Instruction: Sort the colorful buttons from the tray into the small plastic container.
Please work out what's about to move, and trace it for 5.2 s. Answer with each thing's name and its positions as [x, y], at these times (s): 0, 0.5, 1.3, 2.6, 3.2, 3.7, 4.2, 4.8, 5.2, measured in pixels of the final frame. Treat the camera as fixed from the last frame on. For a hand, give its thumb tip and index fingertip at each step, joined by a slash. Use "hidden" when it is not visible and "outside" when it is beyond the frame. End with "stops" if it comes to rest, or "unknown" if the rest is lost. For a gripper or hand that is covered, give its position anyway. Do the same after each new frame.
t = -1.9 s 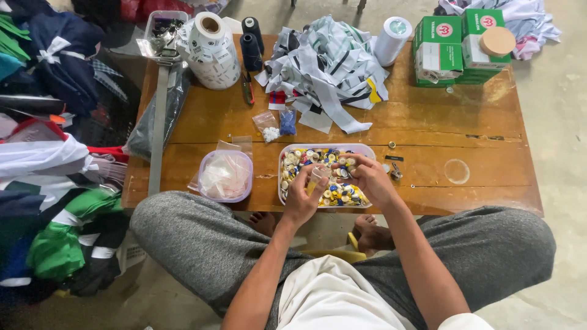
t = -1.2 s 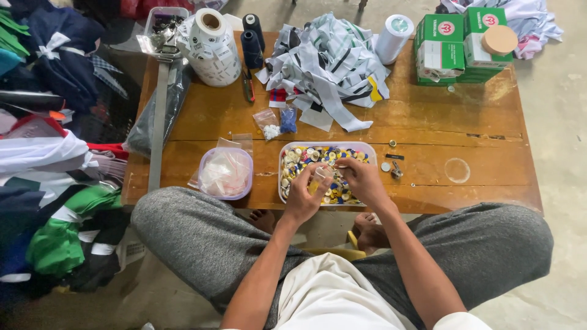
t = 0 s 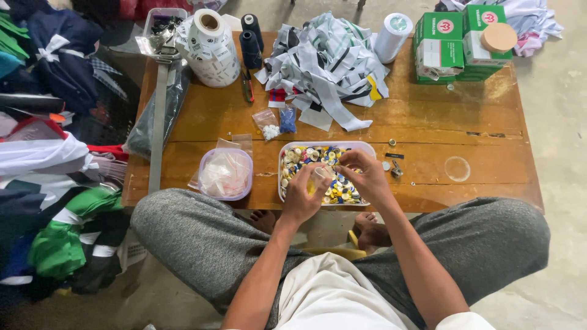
left hand: [333, 180]/[326, 168] [336, 184]/[328, 168] [324, 175]/[311, 157] [326, 174]/[316, 160] [328, 176]/[317, 161] stops
right hand: [335, 170]/[340, 157] [332, 168]/[326, 164] [316, 185]/[312, 170] [350, 175]/[339, 155] [342, 175]/[331, 167] [341, 173]/[333, 164] [350, 168]/[341, 160] [335, 174]/[332, 171] [326, 176]/[330, 174]

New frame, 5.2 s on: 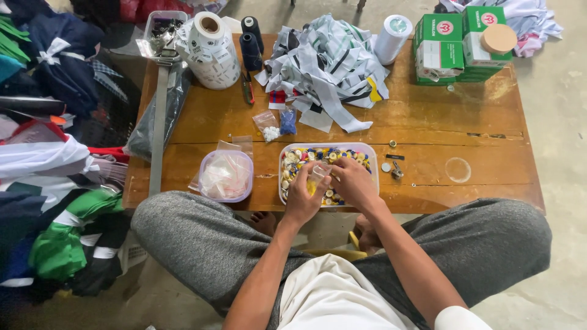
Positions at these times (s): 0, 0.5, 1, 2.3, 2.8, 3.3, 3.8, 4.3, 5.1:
left hand: [332, 177]/[322, 163] [330, 177]/[322, 164] [331, 177]/[322, 163] [340, 187]/[331, 171] [335, 183]/[327, 167] stops
right hand: [328, 177]/[331, 174] [331, 180]/[333, 175] [342, 166]/[339, 160] [336, 172]/[338, 158] [338, 176]/[335, 172] [323, 195]/[324, 185] [339, 174]/[333, 165] [346, 169]/[339, 156] [349, 167]/[342, 154]

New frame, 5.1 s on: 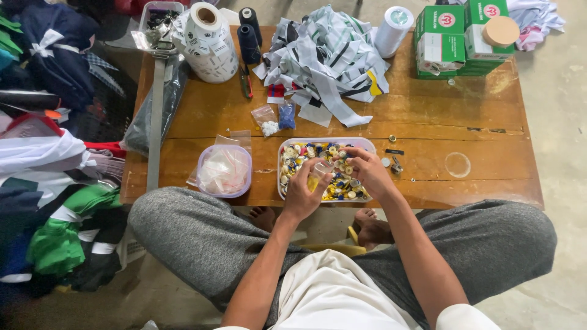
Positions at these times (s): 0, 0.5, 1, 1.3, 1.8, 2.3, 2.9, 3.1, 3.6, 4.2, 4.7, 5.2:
small clear plastic bag of yellow buttons: [317, 176] [318, 176] [318, 176] [318, 176] [319, 177] [322, 177] [316, 174] [326, 174] stops
left hand: [332, 175]/[324, 160] [333, 176]/[325, 161] [333, 176]/[325, 161] [334, 177]/[326, 161] [334, 177]/[326, 163] [337, 182]/[328, 165] [333, 178]/[317, 153] [328, 181]/[325, 161] [339, 186]/[333, 176] [339, 190]/[332, 179] [338, 186]/[334, 178] [336, 191]/[337, 178]
right hand: [347, 161]/[340, 149] [351, 157]/[339, 148] [347, 157]/[339, 147] [350, 154]/[344, 144] [339, 161]/[337, 159] [331, 165]/[332, 159] [326, 172]/[322, 170] [336, 166]/[329, 160] stops

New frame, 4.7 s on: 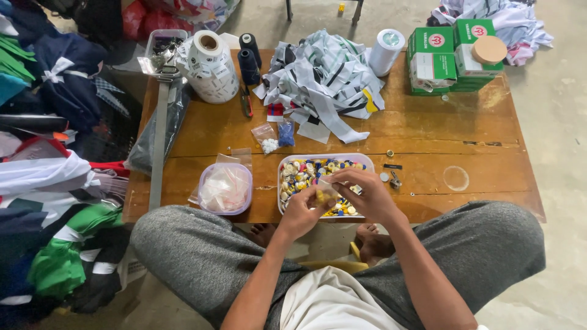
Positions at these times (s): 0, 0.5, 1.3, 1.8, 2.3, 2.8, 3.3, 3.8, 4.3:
small clear plastic bag of yellow buttons: [326, 195] [328, 193] [327, 194] [327, 196] [317, 191] [310, 184] [313, 188] stops
left hand: [338, 203]/[334, 195] [336, 208]/[337, 195] [332, 211]/[334, 197] [333, 209]/[334, 199] [336, 202]/[323, 177] [328, 188]/[315, 170] [329, 191]/[319, 173] [329, 191]/[320, 173] [331, 195]/[324, 176]
right hand: [335, 185]/[328, 182] [337, 185]/[330, 182] [342, 187]/[332, 184] [339, 190]/[332, 187] [323, 194]/[321, 190] [336, 176]/[332, 162] [325, 176]/[331, 163] [326, 191]/[324, 182] [346, 162]/[338, 164]

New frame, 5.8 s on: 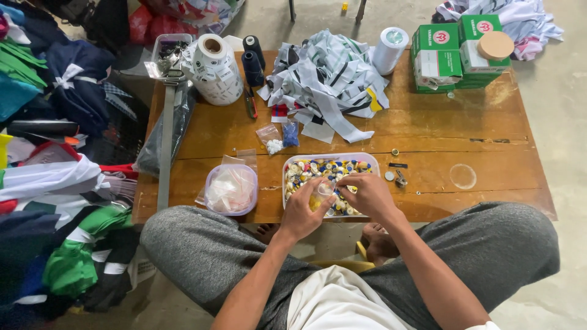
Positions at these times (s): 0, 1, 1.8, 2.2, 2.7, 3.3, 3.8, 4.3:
right hand: [341, 189]/[337, 187] [340, 183]/[339, 176] [337, 182]/[333, 177] [334, 207]/[330, 185] [339, 184]/[334, 175] [349, 178]/[341, 168] [340, 182]/[338, 175] [344, 185]/[339, 178]

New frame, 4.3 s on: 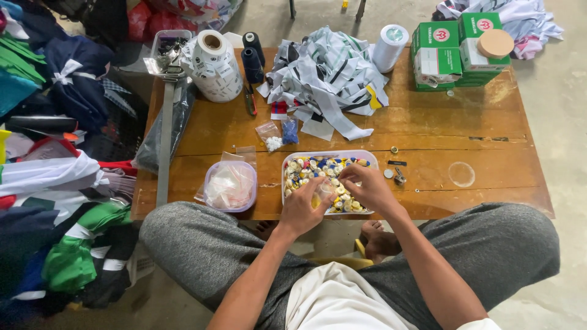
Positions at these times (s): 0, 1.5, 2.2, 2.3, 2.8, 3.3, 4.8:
right hand: [343, 183]/[338, 176] [342, 183]/[339, 174] [340, 188]/[335, 181] [340, 186]/[335, 180] [341, 182]/[335, 175] [345, 169]/[339, 166] [345, 180]/[343, 175]

